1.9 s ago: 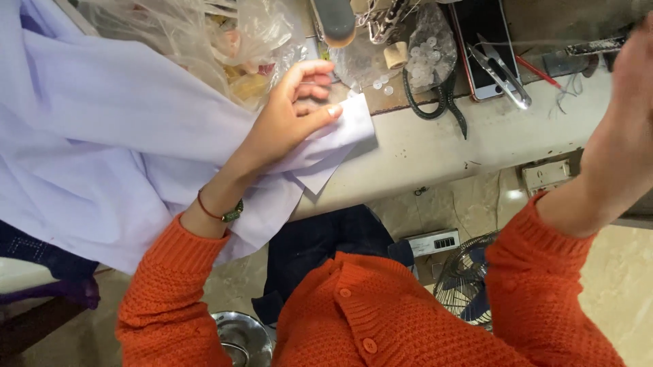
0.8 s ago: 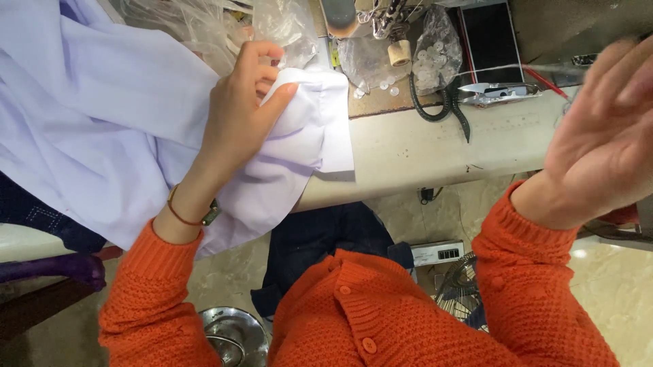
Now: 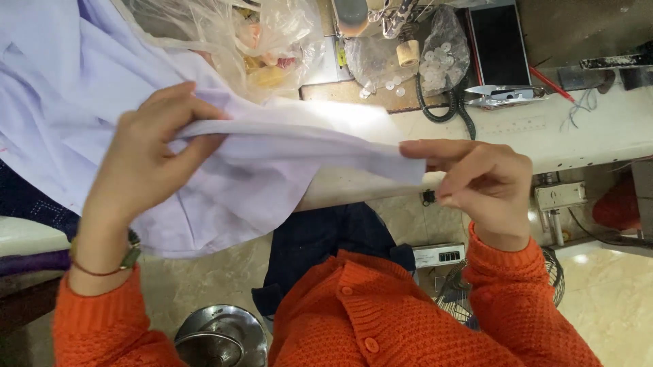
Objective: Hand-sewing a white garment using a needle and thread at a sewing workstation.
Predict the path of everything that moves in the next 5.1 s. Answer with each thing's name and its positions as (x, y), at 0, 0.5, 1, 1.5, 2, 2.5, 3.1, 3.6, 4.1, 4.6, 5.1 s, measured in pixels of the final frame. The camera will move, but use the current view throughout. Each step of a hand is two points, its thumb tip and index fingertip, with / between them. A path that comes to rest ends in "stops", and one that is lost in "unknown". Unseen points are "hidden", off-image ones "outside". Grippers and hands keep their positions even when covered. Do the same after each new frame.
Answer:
white shirt: (153, 117) (145, 134) (149, 135) (153, 134) (156, 129) (153, 130) (151, 128) (155, 120) (150, 121) stops
sewing needle with thread: (434, 204) (374, 147) (368, 173) (370, 180) (403, 246) (344, 207) (398, 129) (409, 89) (400, 85) (393, 95) (394, 97)
left hand: (217, 135)/(217, 125) (287, 174)/(300, 152) (331, 156)/(326, 157) (327, 128)/(323, 129) (360, 222)/(339, 214) (345, 132)/(327, 140) (350, 131)/(339, 139) (341, 110)/(338, 115) (338, 113)/(338, 116) stops
right hand: (436, 188)/(442, 186) (374, 139)/(378, 143) (368, 167)/(371, 167) (367, 176)/(371, 174) (395, 236)/(399, 236) (347, 200)/(349, 201) (401, 134)/(404, 132) (412, 91)/(409, 92) (400, 86)/(405, 84) (393, 99)/(399, 93) (392, 101)/(401, 95)

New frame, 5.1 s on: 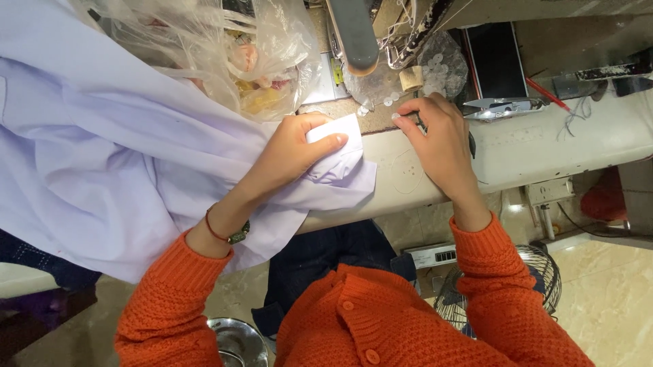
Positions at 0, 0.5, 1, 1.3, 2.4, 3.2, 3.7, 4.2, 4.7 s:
white shirt: (138, 158) (139, 157) (135, 160) (136, 158) (156, 171) (174, 159) (174, 160) (140, 175) (149, 158)
sewing needle with thread: (394, 114) (393, 117) (395, 124) (401, 102) hidden hidden hidden (365, 141) (366, 140)
small clear button: (395, 116) (394, 119) (398, 124) hidden hidden hidden hidden hidden (362, 141)
left hand: (340, 140)/(343, 138) (341, 139)/(343, 136) (342, 140)/(343, 138) (342, 140)/(344, 139) (343, 144)/(317, 151) (345, 144)/(343, 150) (346, 144)/(337, 150) (348, 141)/(346, 134) (359, 145)/(355, 143)
right hand: (392, 119)/(402, 112) (393, 121)/(397, 113) (399, 119)/(405, 117) (406, 105)/(403, 100) (408, 99)/(406, 99) (415, 92)/(417, 89) (415, 95)/(416, 93) (366, 144)/(368, 139) (368, 137)/(374, 134)

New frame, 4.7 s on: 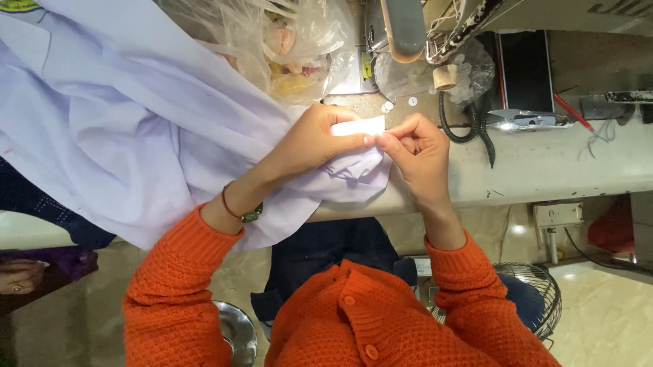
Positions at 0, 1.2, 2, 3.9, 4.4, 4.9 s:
white shirt: (158, 133) (144, 128) (153, 127) (178, 167) (202, 141) (178, 141)
left hand: (368, 142)/(364, 140) (360, 137)/(359, 137) (364, 136)/(361, 141) (109, 170)/(99, 144) unknown
right hand: (378, 134)/(384, 132) (382, 132)/(378, 134) (375, 139)/(379, 140) (387, 135)/(394, 139) (390, 127)/(399, 127) (385, 132)/(395, 133)

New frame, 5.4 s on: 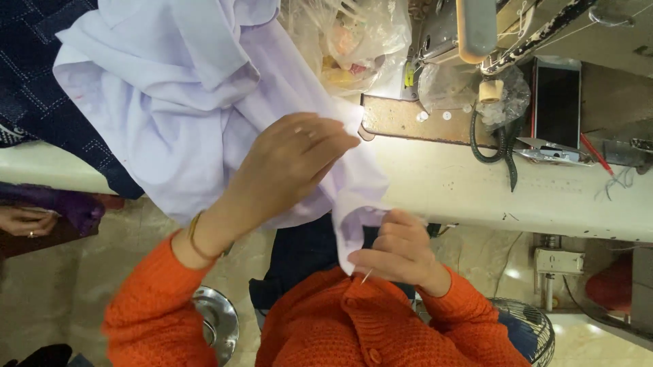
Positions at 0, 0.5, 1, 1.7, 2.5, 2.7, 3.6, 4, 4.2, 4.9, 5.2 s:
white shirt: (209, 117) (218, 113) (226, 107) (216, 105) (215, 105) (219, 108) (220, 97) (228, 94) stops
sewing needle with thread: (365, 277) (388, 256) hidden hidden hidden hidden (416, 131) (423, 133) (417, 135) (416, 133) (423, 129)
right hand: (353, 253)/(357, 250) (378, 243)/(376, 233) (392, 210)/(396, 208) (396, 197)/(399, 194) (416, 153)/(423, 160) (418, 148)/(424, 152) (416, 125)/(422, 129) (428, 123)/(423, 133) (418, 128)/(418, 131) (417, 130)/(419, 131) (426, 124)/(420, 128)

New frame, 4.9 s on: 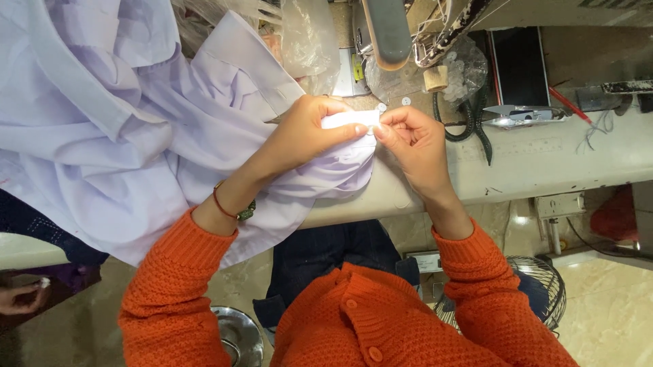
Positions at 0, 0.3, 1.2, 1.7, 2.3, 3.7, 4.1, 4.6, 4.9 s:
white shirt: (163, 138) (161, 138) (160, 138) (156, 139) (157, 135) (150, 137) (149, 136) (148, 138) (148, 128)
right hand: (373, 126)/(377, 125) (381, 119)/(376, 123) (379, 122)/(379, 116) (378, 122)/(376, 122) (376, 133)/(375, 135) (375, 138)/(373, 137) (373, 137)/(372, 140) (375, 131)/(381, 122) (392, 118)/(390, 117)

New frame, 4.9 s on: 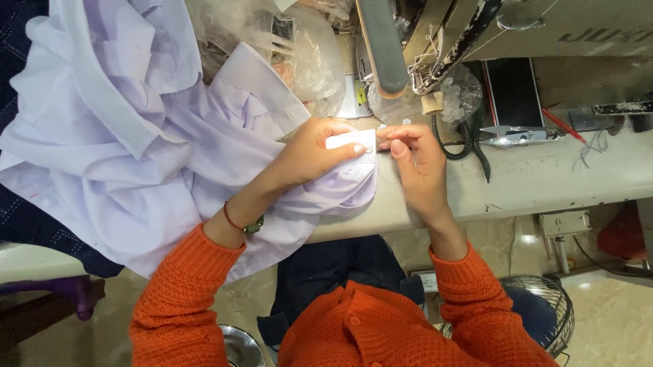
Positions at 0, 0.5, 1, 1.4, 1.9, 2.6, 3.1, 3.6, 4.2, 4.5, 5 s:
sewing needle with thread: (380, 143) (371, 151) (372, 150) (374, 150) (381, 150) (555, 227) (394, 179) (370, 164) (404, 161) (386, 156) (504, 128)
small clear button: (367, 149) (368, 151) (369, 151) (370, 151) (369, 151) (362, 149) (365, 149) (367, 151) (375, 156) (378, 165) (377, 162)
left hand: (363, 148)/(364, 147) (364, 150)/(366, 146) (363, 150)/(364, 148) (363, 147)/(364, 144) (361, 149)/(362, 147) (356, 146)/(325, 154) (355, 148)/(344, 149) (355, 149)/(355, 151) (365, 155)/(367, 154) (365, 163)/(369, 160) (368, 161)/(357, 167)
right hand: (394, 138)/(392, 138) (370, 148)/(376, 152) (372, 147)/(378, 152) (373, 147)/(377, 153) (382, 144)/(383, 143) (621, 227)/(622, 218) (405, 190)/(428, 176) (372, 170)/(392, 169) (403, 150)/(406, 149) (382, 148)/(377, 150) (519, 129)/(510, 127)

